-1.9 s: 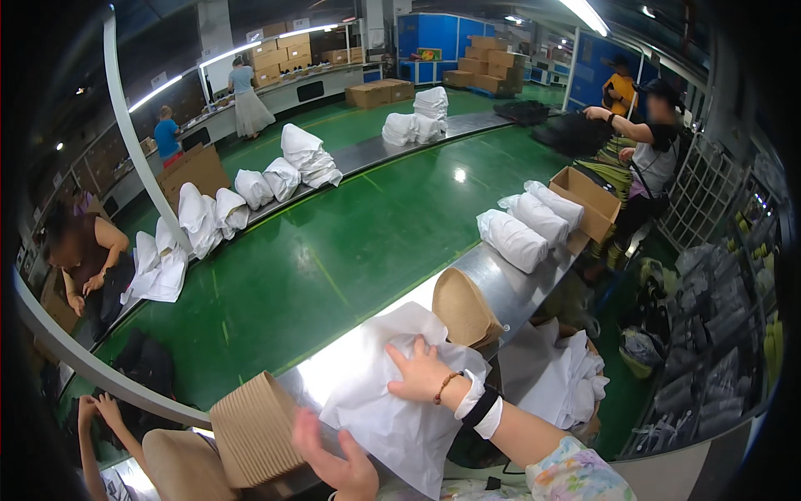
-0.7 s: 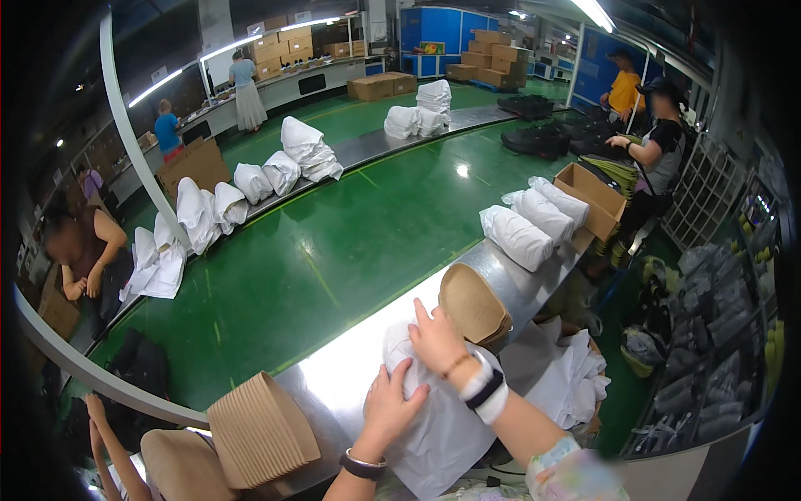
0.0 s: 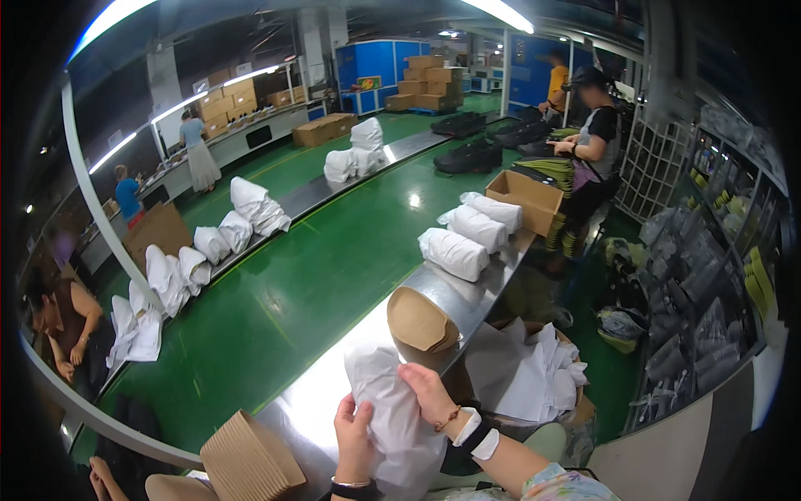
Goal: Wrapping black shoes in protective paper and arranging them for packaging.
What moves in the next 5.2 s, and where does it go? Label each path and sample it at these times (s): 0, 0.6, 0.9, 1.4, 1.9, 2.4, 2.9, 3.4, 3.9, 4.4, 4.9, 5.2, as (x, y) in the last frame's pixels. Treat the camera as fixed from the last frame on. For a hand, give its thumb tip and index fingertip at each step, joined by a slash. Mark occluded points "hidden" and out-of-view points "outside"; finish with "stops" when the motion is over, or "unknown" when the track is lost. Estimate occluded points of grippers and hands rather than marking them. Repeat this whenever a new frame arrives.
white paper-wrapped shoe insert: (393, 411) (392, 418) (366, 393) (358, 381) (352, 374) (376, 381) (390, 368) (412, 354) (419, 362) (483, 285) (478, 220) (481, 222)
left hand: (369, 404)/(363, 389) (352, 396)/(380, 382) (341, 381)/(357, 364) (318, 382)/(346, 355) (317, 383)/(347, 352) (371, 428)/(378, 364) (384, 388)/(386, 358) (400, 369)/(403, 349) (343, 346)/(359, 325) (360, 341)/(361, 323) (345, 366)/(344, 358) (350, 366)/(348, 359)
right hand: (402, 371)/(392, 367) (395, 366)/(396, 350) (404, 436)/(407, 371) (404, 395)/(416, 379) (403, 393)/(402, 383) (434, 371)/(412, 371) (440, 368)/(421, 366) (419, 404)/(460, 359) (434, 404)/(462, 351) (480, 327)/(509, 296) (483, 238)/(508, 223) (489, 249)/(515, 234)

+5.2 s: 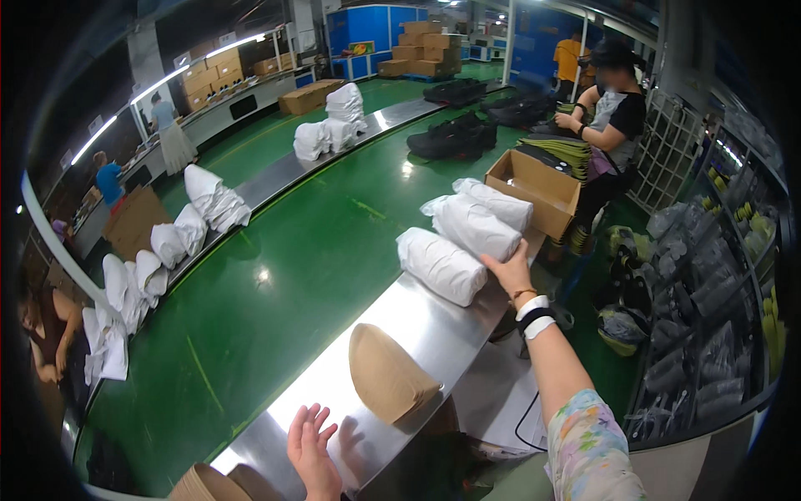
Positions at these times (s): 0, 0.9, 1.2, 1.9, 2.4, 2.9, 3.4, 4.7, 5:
brown cardboard shoe insert: (387, 372) (357, 373) (356, 361) (336, 384) (319, 411) (311, 423) (313, 416) (294, 422) (294, 422)
nested brown cardboard shoe inserts: hidden (372, 399) (373, 383) (387, 355) (401, 349) stops
white wrapping paper sheet: hidden hidden hidden hidden hidden (499, 408) (495, 403) (383, 492) (357, 492)
left hand: (303, 424)/(303, 408) (344, 396)/(346, 383) (363, 360)/(375, 364) (330, 390)/(342, 397) (292, 416)/(305, 410) (287, 427)/(296, 420) (276, 429)/(277, 418) (279, 470)/(286, 456) (282, 469)/(292, 459)
right hand: (485, 257)/(518, 237) (385, 384)/(385, 357) (374, 390)/(383, 362) (394, 361)/(404, 336) (509, 336)/(511, 325) (477, 433)/(494, 418) (514, 425)/(512, 427) (493, 495)/(467, 498) outside/(434, 497)

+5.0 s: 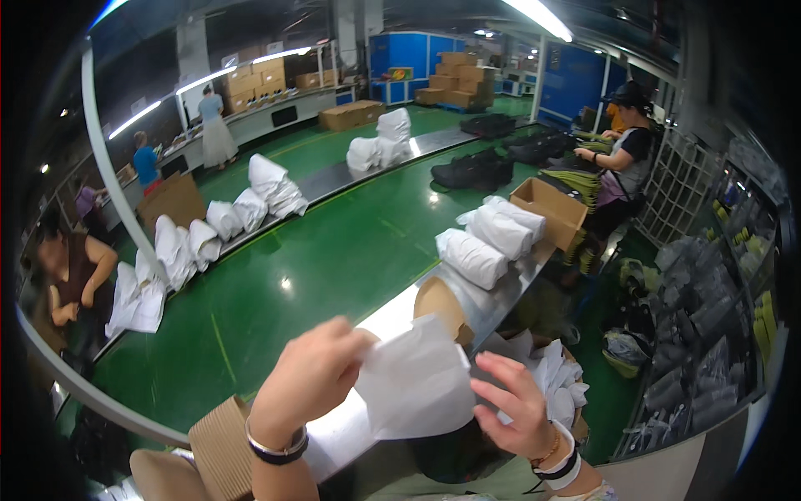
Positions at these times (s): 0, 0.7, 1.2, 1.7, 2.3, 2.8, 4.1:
white wrapping paper sheet: (416, 382) (420, 410) (398, 383) (384, 388) (387, 382) (384, 362) (418, 385)
left hand: (355, 364)/(370, 349) (363, 407)/(367, 393) (341, 347)/(341, 348) (321, 344)/(312, 338) (360, 371)/(354, 365) (365, 377)/(357, 361) (401, 412)/(426, 383)
right hand: (480, 406)/(476, 385) (434, 355)/(430, 355) (369, 352)/(367, 328) (360, 398)/(355, 370) (374, 367)/(376, 354) (406, 356)/(401, 350) (453, 370)/(442, 360)

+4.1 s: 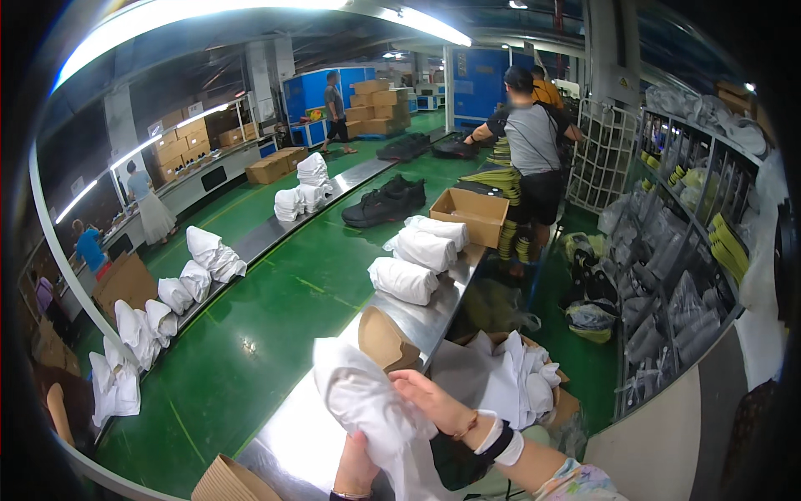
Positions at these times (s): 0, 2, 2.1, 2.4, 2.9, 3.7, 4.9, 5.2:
white wrapping paper sheet: (372, 407) (401, 391) (406, 401) (403, 399) (422, 395) (448, 384) (449, 234) (431, 230)
left hand: (359, 434)/(381, 404) (338, 362)/(350, 361) (341, 365)/(350, 367) (337, 364)/(348, 367) (347, 360)/(360, 373) (372, 367)/(406, 340) (337, 319)/(320, 310) (337, 357)/(319, 348)
right hand: (399, 386)/(390, 380) (453, 371)/(440, 374) (449, 373)/(430, 382) (444, 376)/(428, 383) (469, 367)/(460, 369) (481, 368)/(468, 363) (455, 262)/(476, 238) (436, 247)/(458, 227)

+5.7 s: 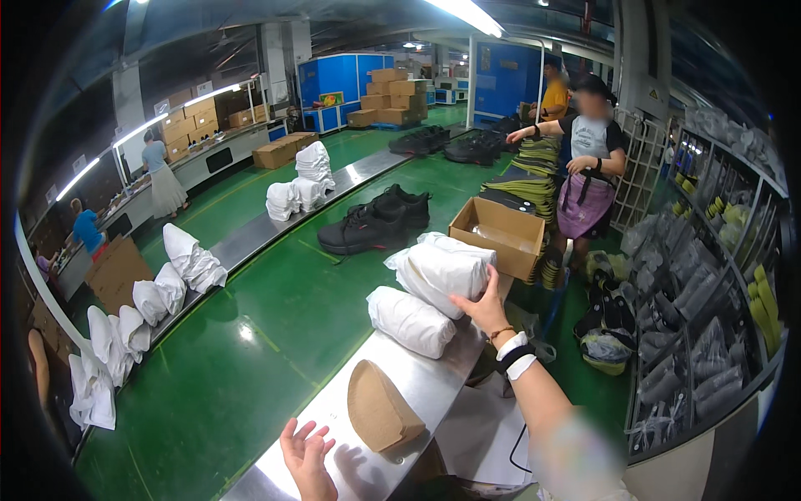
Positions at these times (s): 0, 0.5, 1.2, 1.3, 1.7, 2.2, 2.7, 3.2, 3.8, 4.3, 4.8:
left hand: (317, 439)/(296, 420) (304, 445)/(294, 427) (399, 245)/(389, 250) (400, 235)/(392, 243) (406, 240)/(415, 271) (414, 248)/(406, 272) (348, 282)/(333, 266) outside outside outside outside
right hand: (454, 298)/(488, 264) (477, 313)/(511, 286) (452, 299)/(501, 255) (450, 299)/(497, 259) (450, 295)/(481, 263) (455, 301)/(483, 266) (476, 351)/(477, 324) outside outside outside outside

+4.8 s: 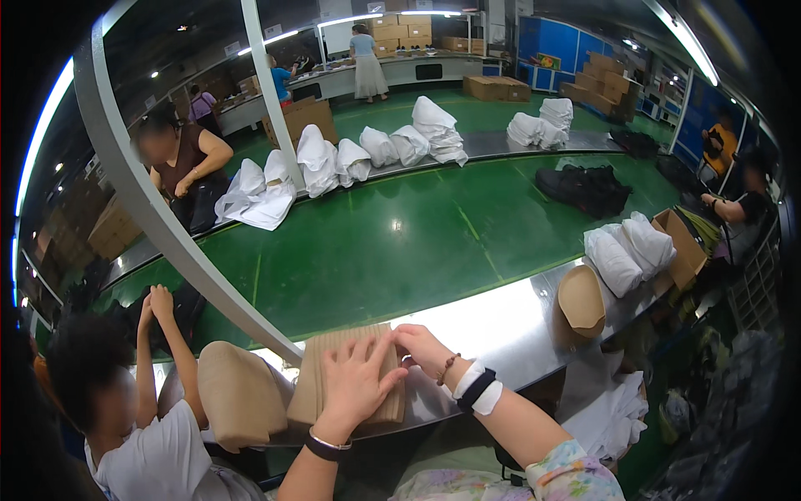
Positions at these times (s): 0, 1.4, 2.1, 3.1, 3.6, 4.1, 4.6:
brown cardboard shoe insert: (393, 373) (548, 410) (535, 427) (549, 426) hidden hidden hidden
white wrapping paper sheet: hidden (585, 399) (583, 397) (597, 393) (565, 428) (561, 423) (564, 414)
left hand: (406, 375)/(388, 340) (541, 407)/(540, 407) (534, 419)/(531, 421) (545, 423)/(546, 424) (547, 412)/(554, 418) (556, 388)/(567, 393) (569, 371)/(581, 377)
right hand: (392, 330)/(390, 343) (572, 419)/(587, 420) (571, 417)/(579, 412) (587, 430)/(585, 423) (561, 461)/(563, 453) (570, 426)/(612, 380) (573, 421)/(622, 372)

